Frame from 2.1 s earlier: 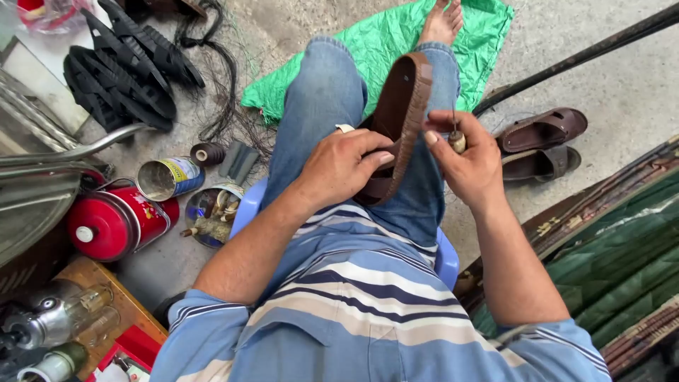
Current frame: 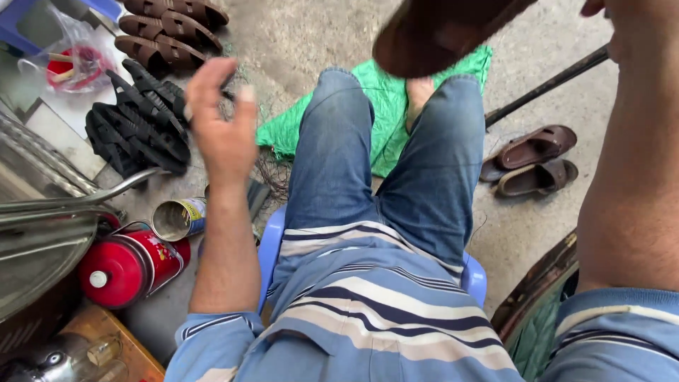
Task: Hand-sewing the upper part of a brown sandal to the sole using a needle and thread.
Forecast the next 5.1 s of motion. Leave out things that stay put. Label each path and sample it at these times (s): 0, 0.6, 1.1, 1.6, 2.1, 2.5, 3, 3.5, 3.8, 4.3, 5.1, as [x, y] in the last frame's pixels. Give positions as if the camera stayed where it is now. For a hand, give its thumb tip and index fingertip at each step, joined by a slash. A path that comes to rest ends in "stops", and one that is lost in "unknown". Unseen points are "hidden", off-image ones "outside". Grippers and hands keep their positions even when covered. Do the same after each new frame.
brown cross-strap sandal: [451, 23] [399, 158] [399, 153] [401, 149] [396, 152] [398, 149] [400, 154] [398, 165] stops
wooden-handled sewing awl: hidden [428, 101] [420, 92] [426, 89] [441, 169] [445, 180] [442, 212] [437, 222] [437, 223] [434, 225] [451, 219]
left hand: [244, 99]/[230, 75] [390, 211]/[389, 190] [396, 207]/[395, 188] [392, 197]/[398, 182] [395, 204]/[397, 179] [396, 183]/[400, 163] [406, 197]/[408, 181] [373, 176]/[386, 168] [394, 215]/[394, 193] [380, 214]/[371, 212] [333, 175]/[334, 147]
right hand: [572, 4]/[551, 10] [409, 111]/[417, 104] [400, 101]/[414, 109] [401, 94]/[408, 93] [420, 164]/[417, 150] [424, 177]/[418, 165] [412, 217]/[425, 186] [406, 224]/[426, 201] [406, 225]/[426, 203] [405, 227]/[424, 207] [427, 215]/[427, 213]

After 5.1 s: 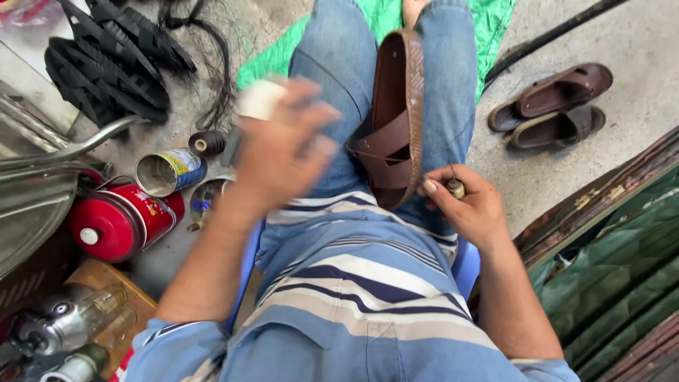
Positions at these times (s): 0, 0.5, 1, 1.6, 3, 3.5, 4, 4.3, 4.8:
brown cross-strap sandal: [395, 119] [399, 111] [393, 113] [395, 108] [395, 106] stops
wooden-handled sewing awl: [455, 187] hidden hidden [447, 169] [434, 156] [439, 152] [435, 154] stops
strand of dark sewing thread: [337, 85] hidden hidden [306, 131] stops
left hand: [316, 138]/[317, 102] [388, 178]/[393, 149] [396, 179]/[394, 157] [398, 170]/[396, 154] [405, 170]/[383, 162] [414, 167]/[396, 159] [420, 170]/[399, 149] [414, 163]/[396, 140] [413, 162]/[396, 137]
right hand: [428, 181]/[428, 179] [641, 110]/[631, 104] unknown

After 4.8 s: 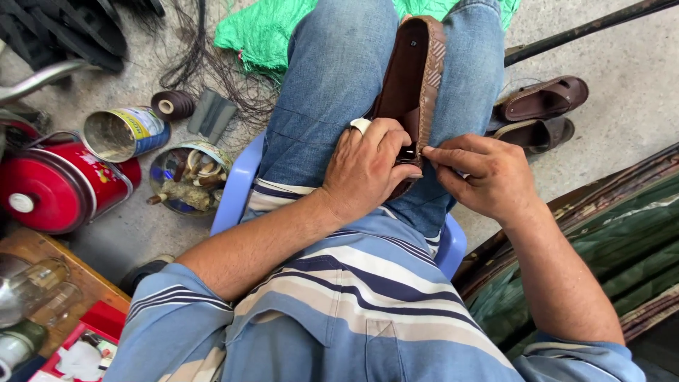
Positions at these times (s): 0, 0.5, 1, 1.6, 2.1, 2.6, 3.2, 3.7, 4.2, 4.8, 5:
brown cross-strap sandal: [412, 102] [412, 112] [434, 115] [417, 113] [417, 110] [412, 116] [412, 115] [410, 113] [408, 123] [420, 120] [408, 117]
wooden-handled sewing awl: [437, 161] [437, 163] [440, 165] [438, 166] [453, 165] [468, 165] [456, 163] [426, 177] [443, 170] [463, 162] [458, 165]
strand of dark sewing thread: [306, 117] hidden hidden hidden hidden [428, 158] [419, 163] [435, 166] [452, 170] hidden hidden
left hand: [419, 168]/[406, 140] [405, 162]/[398, 159] [411, 180]/[414, 175] [405, 156]/[413, 147] [415, 154]/[421, 145] [391, 170]/[403, 149] [381, 170]/[389, 142] [396, 167]/[395, 139] [379, 163]/[368, 161] [393, 158]/[402, 148] [394, 166]/[391, 143]
right hand: [435, 164]/[428, 156] [439, 172]/[432, 158] [440, 174]/[428, 160] [434, 172]/[429, 157] [469, 193]/[450, 153] [437, 163]/[441, 153] [431, 164]/[429, 172] [404, 171]/[403, 160] [497, 167]/[500, 145] [430, 158]/[430, 153] [424, 160]/[423, 154]

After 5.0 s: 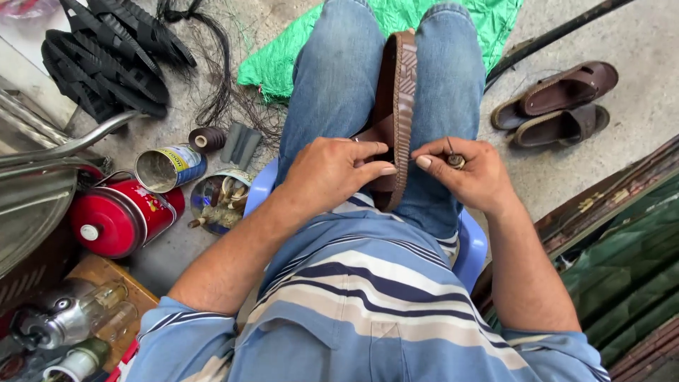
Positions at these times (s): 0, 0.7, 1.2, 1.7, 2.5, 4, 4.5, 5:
brown cross-strap sandal: [395, 119] [394, 111] [391, 109] [399, 105] [384, 112] [386, 109] [390, 105] [391, 110]
wooden-handled sewing awl: [454, 159] [444, 185] [438, 176] [451, 152] hidden hidden hidden hidden
left hand: [388, 166]/[386, 146] [394, 184]/[398, 156] [385, 185]/[389, 162] [392, 184]/[395, 152] [78, 110]/[71, 104] [397, 160]/[397, 161] [393, 161]/[388, 163] [391, 168]/[399, 155]
right hand: [419, 159]/[419, 153] [411, 175]/[420, 170] [406, 178]/[414, 169] [424, 166]/[429, 155] [473, 129]/[457, 93] [434, 161]/[411, 150] [429, 158]/[409, 148] [426, 161]/[408, 149]

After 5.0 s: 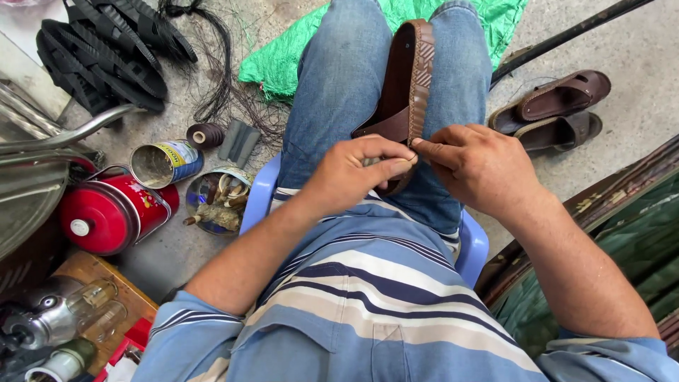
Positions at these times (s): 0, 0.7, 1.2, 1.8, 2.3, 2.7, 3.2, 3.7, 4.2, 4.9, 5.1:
brown cross-strap sandal: [404, 104] [402, 106] [404, 105] [404, 104] [401, 96] [394, 98] [387, 112] [386, 103] [390, 108] [384, 111] [389, 107]
wooden-handled sewing awl: hidden hidden [470, 163] [487, 153] [465, 140] [437, 134] [439, 138] [442, 142] [440, 148] [433, 135] [420, 144]
strand of dark sewing thread: hidden hidden [432, 148] [433, 150] [421, 145] [435, 139] [449, 132] hidden hidden [311, 146] hidden
left hand: [401, 163]/[409, 151] [396, 152]/[416, 148] [397, 145]/[417, 133] [386, 143]/[399, 130] [385, 157]/[389, 129] [378, 157]/[379, 133] [362, 148]/[357, 159] [356, 187]/[368, 194] [371, 151]/[385, 137] [109, 125]/[54, 114] [375, 163]/[369, 132]
right hand: [434, 159]/[416, 146] [431, 165]/[416, 148] [470, 174]/[458, 138] [449, 150]/[454, 146] [435, 146]/[438, 144] [417, 142]/[405, 144] [678, 74]/[674, 74] [413, 143]/[416, 134] [413, 147]/[411, 138] [447, 154]/[422, 127] [432, 152]/[405, 137]

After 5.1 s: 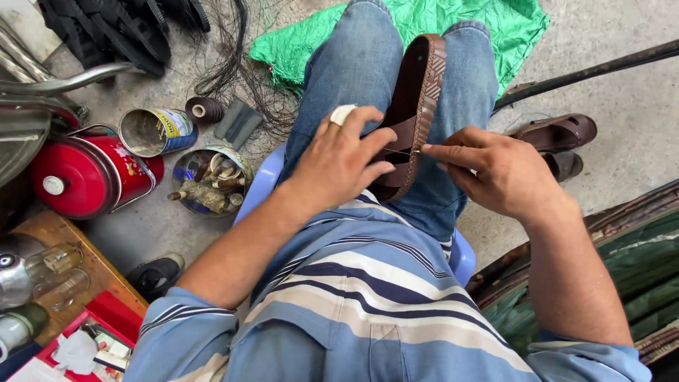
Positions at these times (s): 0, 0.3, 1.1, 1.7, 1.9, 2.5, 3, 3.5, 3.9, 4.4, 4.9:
wooden-handled sewing awl: [436, 156] [433, 156] hidden hidden hidden [445, 145] [439, 137] [447, 144] [454, 150] [461, 156] [471, 153]
left hand: [389, 167]/[389, 135] [402, 169]/[397, 152] [410, 167]/[415, 158] [386, 171]/[388, 177] [416, 161]/[422, 156] [387, 158]/[395, 144] [387, 162]/[387, 142] [392, 162]/[408, 148] [397, 144]/[405, 138] [419, 149]/[403, 139] [397, 165]/[400, 140]
right hand: [447, 166]/[424, 147] [448, 165]/[423, 147] [443, 160]/[427, 152] [439, 161]/[424, 145] [444, 160]/[424, 146] [443, 152]/[426, 145] [433, 148]/[421, 144] [433, 164]/[418, 150] [475, 176]/[453, 144] [428, 152]/[434, 143] [448, 160]/[446, 161]

